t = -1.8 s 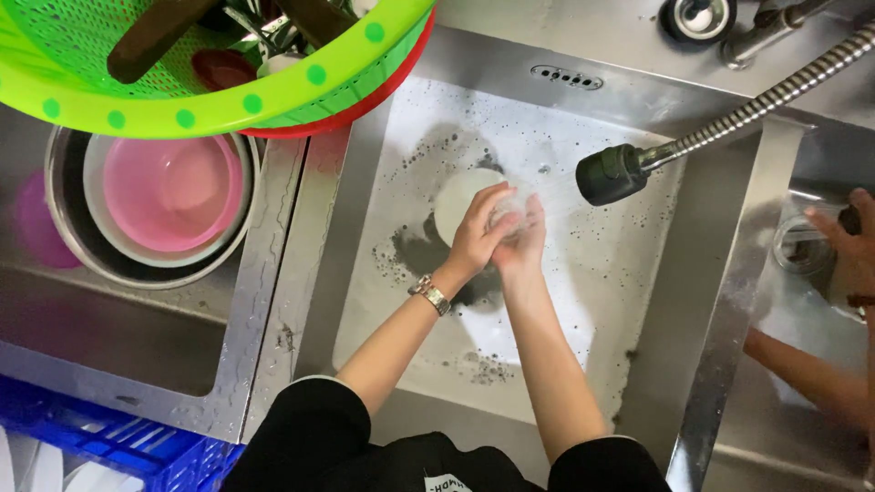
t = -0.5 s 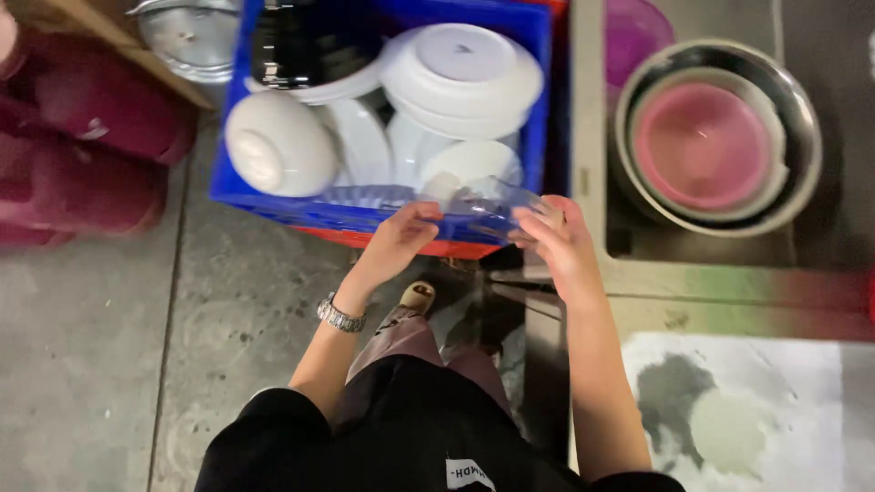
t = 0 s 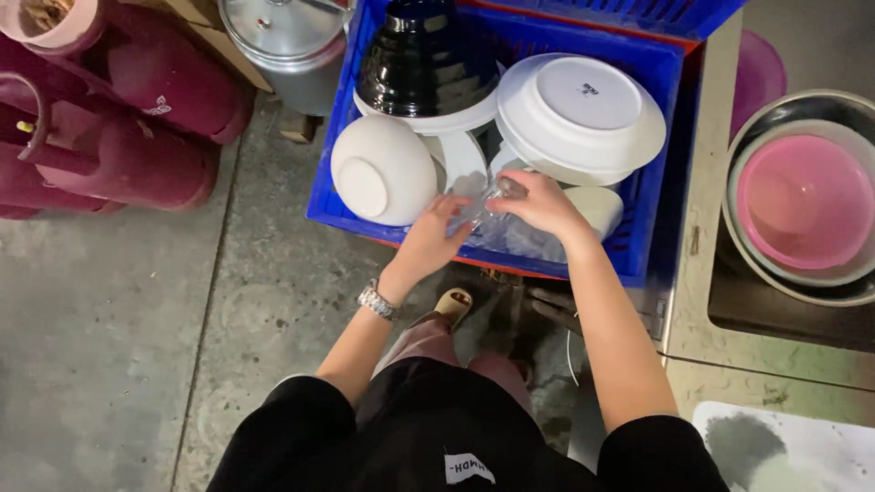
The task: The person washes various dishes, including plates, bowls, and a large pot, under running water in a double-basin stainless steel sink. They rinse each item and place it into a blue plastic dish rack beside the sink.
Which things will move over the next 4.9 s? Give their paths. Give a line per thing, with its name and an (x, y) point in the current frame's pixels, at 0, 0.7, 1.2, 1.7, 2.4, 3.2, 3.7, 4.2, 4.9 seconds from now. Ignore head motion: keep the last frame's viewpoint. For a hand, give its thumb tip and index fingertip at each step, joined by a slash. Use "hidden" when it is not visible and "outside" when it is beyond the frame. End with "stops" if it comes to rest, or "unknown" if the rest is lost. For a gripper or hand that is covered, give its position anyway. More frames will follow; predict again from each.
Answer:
white ceramic bowl: (789, 478) (789, 478) (789, 478) outside outside outside outside outside outside
left hand: (469, 229)/(469, 204) (669, 319)/(685, 306) outside (730, 487)/(725, 480) outside outside outside outside outside
right hand: (481, 206)/(497, 176) (719, 355)/(727, 346) (725, 486)/(738, 487) outside/(701, 490) outside outside outside outside outside

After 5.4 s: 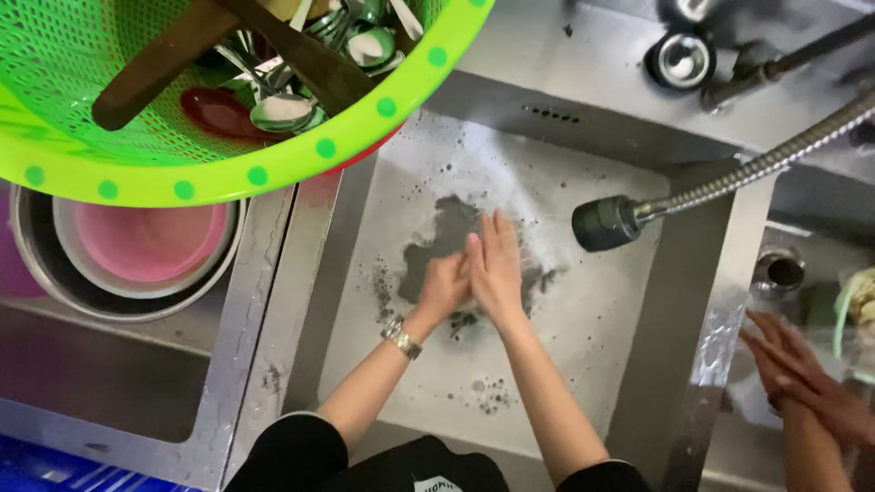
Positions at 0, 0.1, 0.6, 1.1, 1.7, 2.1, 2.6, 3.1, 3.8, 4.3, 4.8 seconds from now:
white ceramic bowl: (477, 276) (478, 275) (460, 264) (478, 274) (482, 259) (501, 269) (508, 264) (493, 260) (520, 249) (500, 266) (496, 272)
left hand: (482, 267)/(470, 272) (483, 274)/(464, 285) (490, 277)/(465, 285) (498, 280)/(471, 288) (477, 258)/(465, 278) (475, 232)/(478, 232) (517, 234)/(483, 217) (467, 257)/(475, 231) (501, 248)/(480, 226) (469, 249)/(468, 236) (468, 252)/(465, 246)
right hand: (476, 238)/(489, 214) (484, 224)/(488, 220) (480, 224)/(497, 229) (469, 203)/(497, 210) (506, 205)/(496, 210) (522, 260)/(526, 252) (533, 240)/(524, 263) (548, 249)/(529, 240) (478, 287)/(482, 270) (455, 282)/(452, 265) (452, 291)/(452, 267)

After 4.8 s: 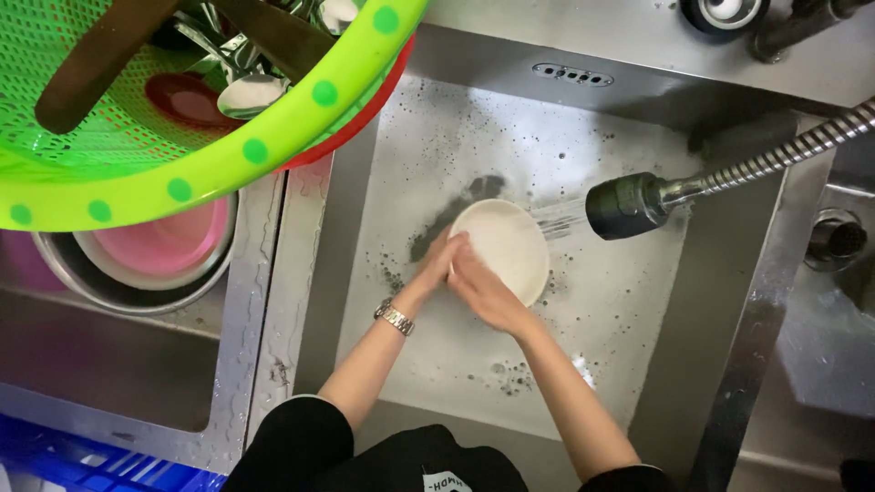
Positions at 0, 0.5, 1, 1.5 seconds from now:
white ceramic bowl: (500, 253) (491, 220) (490, 287) (497, 262)
left hand: (469, 233)/(468, 226) (491, 235)/(468, 209) (475, 226)/(480, 221) (467, 251)/(472, 212)
right hand: (452, 278)/(453, 250) (477, 245)/(482, 240) (499, 307)/(503, 291) (493, 300)/(500, 275)

